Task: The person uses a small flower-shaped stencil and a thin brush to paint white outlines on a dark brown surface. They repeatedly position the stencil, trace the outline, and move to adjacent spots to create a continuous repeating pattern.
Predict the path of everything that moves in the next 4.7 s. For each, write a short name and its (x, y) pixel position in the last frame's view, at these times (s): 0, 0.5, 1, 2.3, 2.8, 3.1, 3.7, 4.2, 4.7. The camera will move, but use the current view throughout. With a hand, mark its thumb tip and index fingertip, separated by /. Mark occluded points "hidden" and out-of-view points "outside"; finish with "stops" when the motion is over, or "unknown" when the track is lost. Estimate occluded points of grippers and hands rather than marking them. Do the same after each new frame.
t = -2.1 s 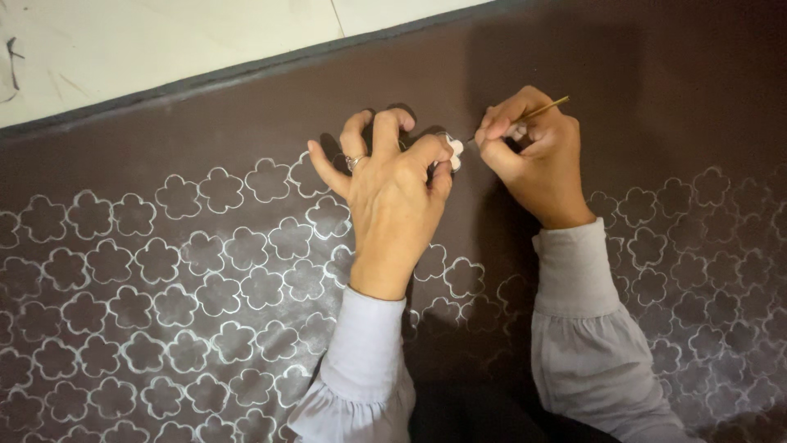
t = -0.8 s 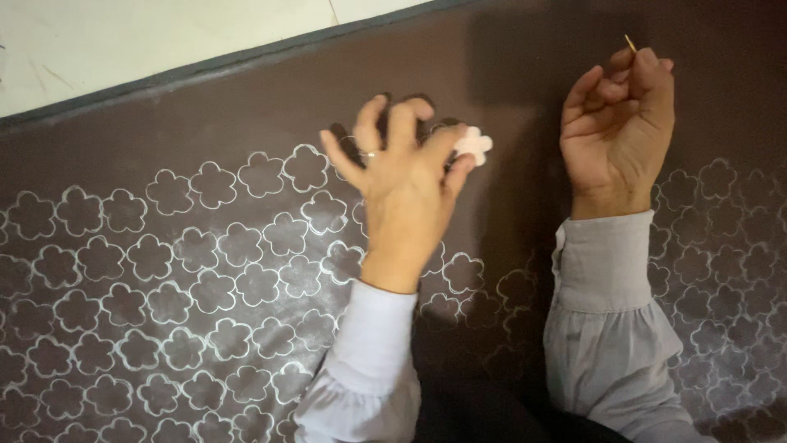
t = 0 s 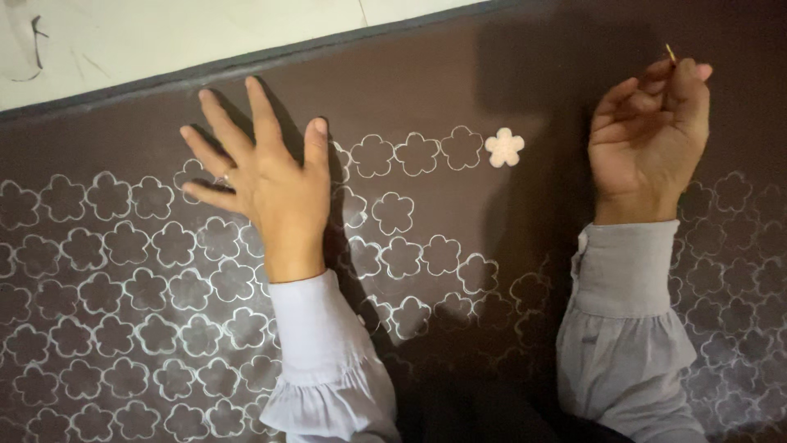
pale pink flower-shaped stencil: (504, 148) (504, 148) (504, 148) (504, 148) (498, 142) stops
thin gold paintbrush: (675, 64) (672, 68) (667, 69) (641, 77) (600, 82) (582, 87) (563, 97) (564, 95) (575, 90)
left hand: (325, 124)/(251, 82) (322, 123)/(254, 81) (323, 123)/(260, 79) (507, 170)/(498, 109) (500, 163)/(493, 129) (495, 167)/(488, 137) (500, 165)/(491, 127) (497, 162)/(489, 139) (498, 151)/(485, 127)
right hand: (694, 62)/(696, 75) (690, 67)/(691, 82) (683, 71)/(686, 83) (633, 65)/(643, 67) (564, 93)/(575, 82) (543, 94)/(555, 82) (528, 114)/(544, 100) (530, 112)/(545, 99) (537, 104)/(557, 88)

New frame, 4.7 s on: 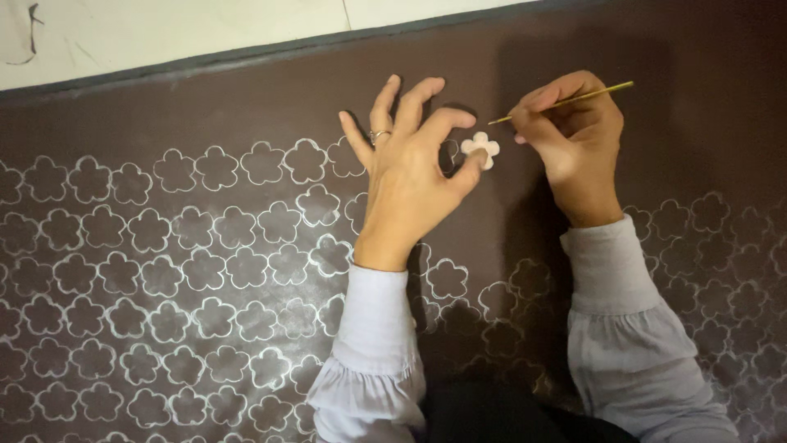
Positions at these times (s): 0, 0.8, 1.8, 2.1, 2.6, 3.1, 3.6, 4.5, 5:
thin gold paintbrush: (561, 103) (543, 113) (536, 118) (543, 114) (558, 105) (532, 116) (525, 122) (516, 126) (516, 130)
left hand: (482, 159)/(470, 134) (480, 159)/(475, 140) (480, 157)/(471, 164) (480, 155)/(471, 162) (481, 156)/(470, 159) (481, 155)/(463, 159) (479, 157)/(462, 149) (477, 157)/(461, 144) (475, 153)/(460, 142)
right hand: (524, 116)/(543, 100) (507, 124)/(521, 118) (501, 127)/(509, 125) (510, 126)/(516, 122) (513, 113)/(535, 114) (494, 129)/(505, 124) (491, 131)/(498, 130) (486, 139)/(490, 138) (482, 144)/(490, 140)

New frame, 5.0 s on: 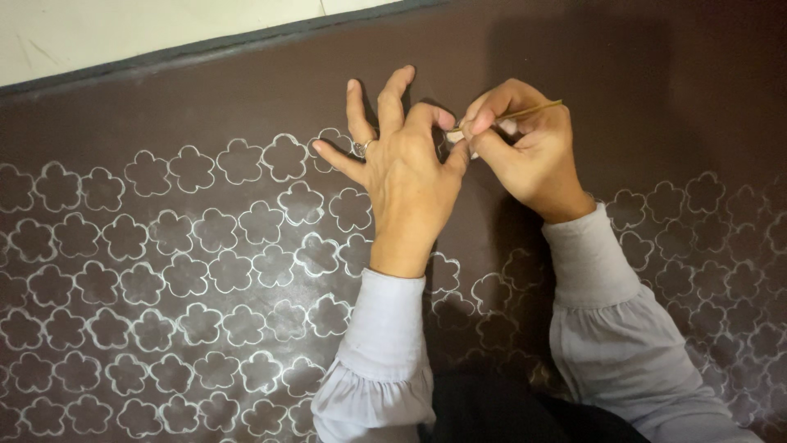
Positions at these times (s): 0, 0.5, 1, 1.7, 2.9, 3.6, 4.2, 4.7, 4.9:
thin gold paintbrush: (505, 116) (505, 111) (506, 114) (506, 117) (508, 118) (508, 123) (517, 119) (526, 121) (525, 121)
left hand: (465, 141)/(448, 130) (463, 145)/(445, 121) (466, 143)/(461, 138) (465, 163)/(464, 143) (451, 145)/(459, 143) (452, 146)/(459, 137) (464, 154)/(460, 143) (462, 154)/(461, 143) (463, 151)/(470, 146)
right hand: (471, 132)/(479, 127) (478, 129)/(480, 129) (478, 132)/(476, 133) (472, 134)/(472, 138) (471, 139)/(474, 134) (478, 147)/(479, 151) (483, 143)/(482, 144) (494, 145)/(492, 144) (492, 146)/(491, 145)

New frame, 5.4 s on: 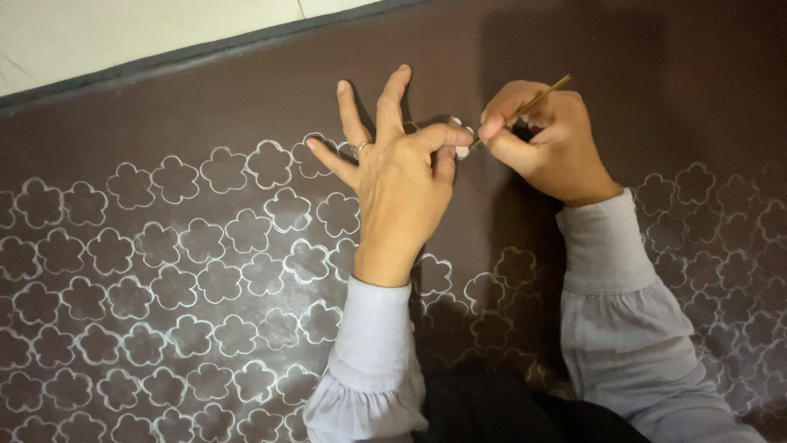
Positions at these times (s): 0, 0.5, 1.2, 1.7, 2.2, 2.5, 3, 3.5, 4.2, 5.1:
pale pink flower-shaped stencil: (457, 139) (458, 141) (458, 140) (457, 139) (458, 140) (455, 138) (356, 96) (259, 92) stops
thin gold paintbrush: (521, 112) (521, 111) (525, 103) (518, 103) (514, 107) (614, 48) (656, 41) (512, 100) (495, 112) (500, 111)
left hand: (450, 153)/(467, 146) (452, 150)/(463, 145) (453, 151)/(464, 150) (450, 153)/(464, 149) (447, 154)/(463, 149) (452, 153)/(452, 127) (355, 108)/(342, 101) (251, 105)/(233, 99) stops
right hand: (489, 132)/(493, 132) (486, 129)/(489, 129) (490, 113)/(497, 115) (481, 111)/(486, 115) (476, 117)/(476, 123) (581, 36)/(599, 43) (656, 22)/(668, 16) (473, 115)/(481, 109) (459, 125)/(464, 123) (462, 132)/(469, 130)

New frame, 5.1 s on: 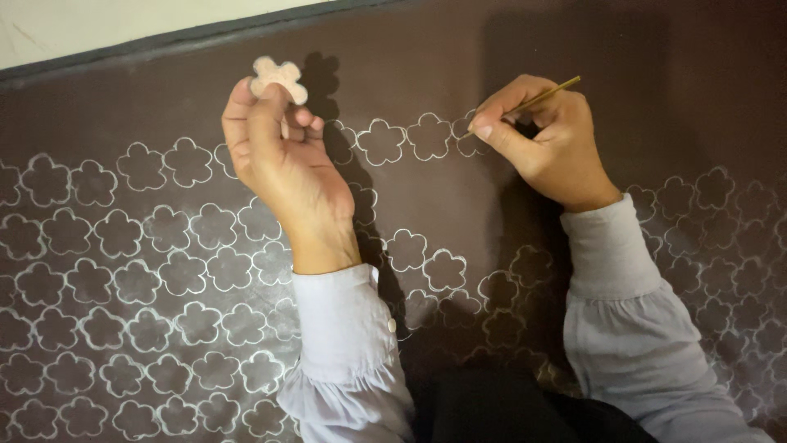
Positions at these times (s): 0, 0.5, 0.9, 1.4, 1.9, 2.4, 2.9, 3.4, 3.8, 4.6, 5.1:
thin gold paintbrush: (520, 107) (520, 110) (517, 110) (523, 105) (541, 93) (522, 104) (531, 99) (544, 93) (549, 91) (518, 110) (514, 113)
right hand: (480, 127)/(488, 125) (478, 124)/(482, 126) (477, 118)/(478, 119) (486, 112)/(490, 112) (499, 98)/(506, 95) (489, 110)/(490, 111) (491, 105)/(492, 106) (502, 102)/(505, 101) (503, 96)/(511, 94) (479, 119)/(479, 123) (481, 126)/(478, 125)

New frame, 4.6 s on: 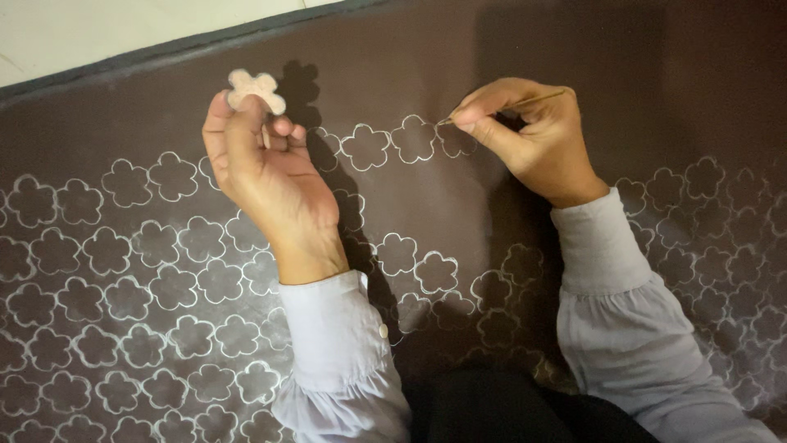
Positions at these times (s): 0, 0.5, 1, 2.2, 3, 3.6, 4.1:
pale pink flower-shaped stencil: (256, 92) (253, 93) (253, 94) (252, 94) (421, 85) (496, 130) (502, 126)
thin gold paintbrush: (503, 107) (499, 111) (499, 111) (501, 111) (659, 38) (648, 39) (638, 39)
left hand: (247, 105)/(227, 96) (244, 106)/(225, 95) (242, 107)/(223, 95) (241, 108)/(223, 98) (404, 93)/(390, 74) (506, 140)/(495, 104) (502, 150)/(500, 107)
right hand: (465, 118)/(466, 122) (468, 125)/(465, 124) (465, 124)/(464, 123) (464, 128)/(467, 124) (625, 26)/(648, 22) (613, 23)/(636, 17) (603, 24)/(624, 19)

